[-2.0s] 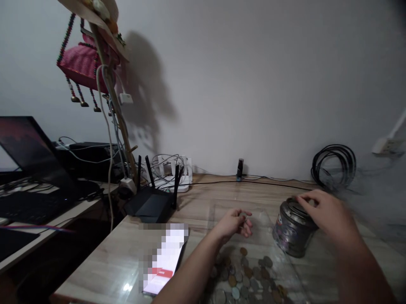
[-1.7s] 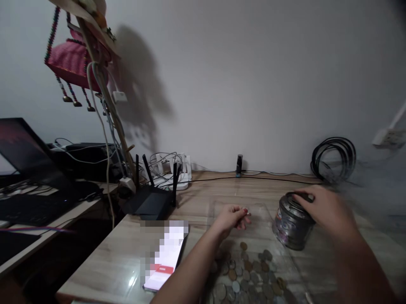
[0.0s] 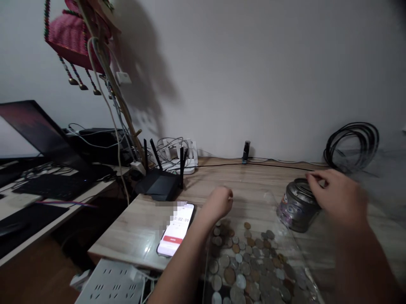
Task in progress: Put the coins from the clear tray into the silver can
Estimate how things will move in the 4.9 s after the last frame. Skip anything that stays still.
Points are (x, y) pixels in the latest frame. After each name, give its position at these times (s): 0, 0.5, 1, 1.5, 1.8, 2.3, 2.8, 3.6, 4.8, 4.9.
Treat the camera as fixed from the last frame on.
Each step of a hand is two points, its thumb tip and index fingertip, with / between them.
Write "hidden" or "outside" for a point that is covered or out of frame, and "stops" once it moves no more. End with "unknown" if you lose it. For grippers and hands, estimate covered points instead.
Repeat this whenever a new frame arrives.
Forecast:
left hand: (234, 202)/(237, 201) (218, 220)/(221, 220) (226, 221)/(228, 225) (254, 215)/(254, 219) (273, 203)/(273, 206) (224, 246)/(226, 234) (228, 246)/(229, 240) (224, 246)/(224, 233) outside/(267, 279) outside/(274, 292)
right hand: (299, 181)/(297, 180) (224, 231)/(222, 222) unknown

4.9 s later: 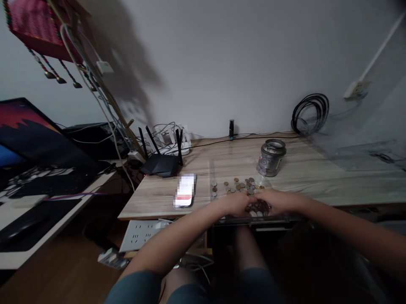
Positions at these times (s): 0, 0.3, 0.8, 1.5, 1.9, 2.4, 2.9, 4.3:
handful of coins: hidden hidden (238, 199) (235, 166) (234, 162) (238, 166) (236, 165) (240, 165)
left hand: (250, 218)/(256, 208) (245, 217)/(251, 216) (246, 199)/(248, 196) (237, 161)/(240, 159) (238, 155)/(239, 158) (245, 163)/(247, 164) (241, 154)/(241, 163) (241, 165)/(245, 161)
right hand: (266, 214)/(255, 209) (269, 215)/(264, 216) (248, 190)/(248, 191) (275, 143)/(276, 145) (236, 155)/(233, 156) (280, 141)/(279, 142) (238, 160)/(238, 163) (274, 140)/(274, 140)

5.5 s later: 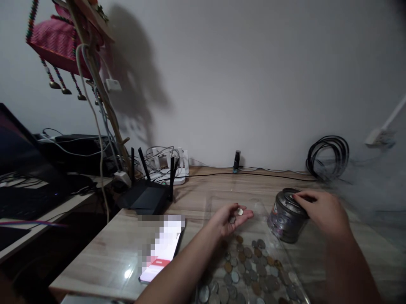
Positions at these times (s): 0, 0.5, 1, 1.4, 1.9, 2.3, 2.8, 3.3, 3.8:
left hand: (237, 204)/(245, 207) (235, 200)/(252, 211) (231, 198)/(244, 205) (224, 194)/(241, 200) (231, 197)/(245, 203) (223, 191)/(243, 196) (229, 195)/(238, 198) (242, 266)/(240, 248) (239, 258)/(237, 248)
right hand: (297, 194)/(297, 196) (247, 213)/(244, 215) (296, 195)/(297, 197) (243, 216)/(237, 215) (299, 194)/(298, 195) (244, 213)/(238, 212) (299, 195)/(297, 198) (260, 230)/(258, 231) (248, 253)/(245, 244)

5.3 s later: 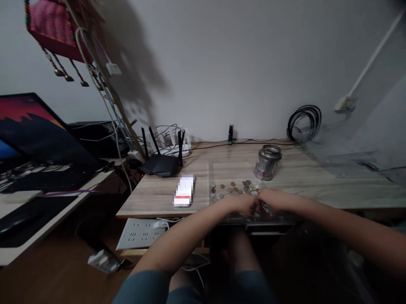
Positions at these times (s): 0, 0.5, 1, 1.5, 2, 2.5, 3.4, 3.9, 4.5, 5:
handful of mixed coins: hidden hidden (241, 187) (237, 184) (231, 181) (231, 181) (232, 169) (231, 167) (233, 170) (234, 170)
dark coin: hidden hidden hidden hidden hidden hidden (233, 159) (257, 144) hidden hidden
left hand: (251, 217)/(258, 215) (247, 216)/(255, 219) (244, 183)/(244, 183) (240, 176)/(239, 177) (235, 172)/(234, 174) (234, 175)/(236, 175) (234, 158)/(240, 166) (237, 161)/(236, 164) (240, 162)/(239, 167) (240, 165)/(240, 168)

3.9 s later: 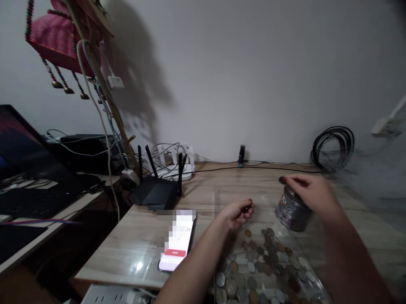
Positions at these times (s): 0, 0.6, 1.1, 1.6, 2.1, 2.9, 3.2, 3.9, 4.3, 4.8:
handful of mixed coins: (246, 209) (248, 214) (250, 215) (248, 214) (251, 216) (251, 216) (252, 213) (250, 215) (248, 209) (239, 210)
left hand: (254, 201)/(252, 206) (258, 204)/(256, 211) (257, 208)/(258, 214) (260, 204)/(257, 209) (260, 212)/(259, 214) (259, 213)/(262, 212) (259, 209)/(256, 210) (256, 213)/(261, 207) (255, 200)/(257, 211) (244, 202)/(252, 202)
right hand: (284, 180)/(282, 183) (274, 190)/(270, 189) (306, 184)/(304, 184) unknown

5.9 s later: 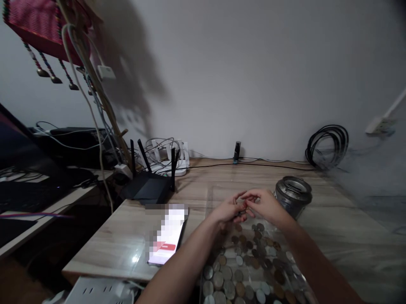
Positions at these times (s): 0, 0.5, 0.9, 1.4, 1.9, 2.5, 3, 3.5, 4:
left hand: (249, 204)/(249, 193) (243, 204)/(247, 197) (236, 194)/(245, 197) (238, 199)/(247, 199) (237, 194)/(245, 197) (236, 195)/(244, 196) (237, 195)/(244, 196) (234, 192)/(244, 195) (233, 191)/(240, 194)
right hand: (246, 200)/(240, 198) (301, 180)/(298, 178) (248, 203)/(241, 199) (297, 179)/(296, 178) (298, 180)/(297, 179) (296, 186)/(290, 186) (303, 188)/(303, 188) (291, 180)/(290, 181) (237, 206)/(233, 206)

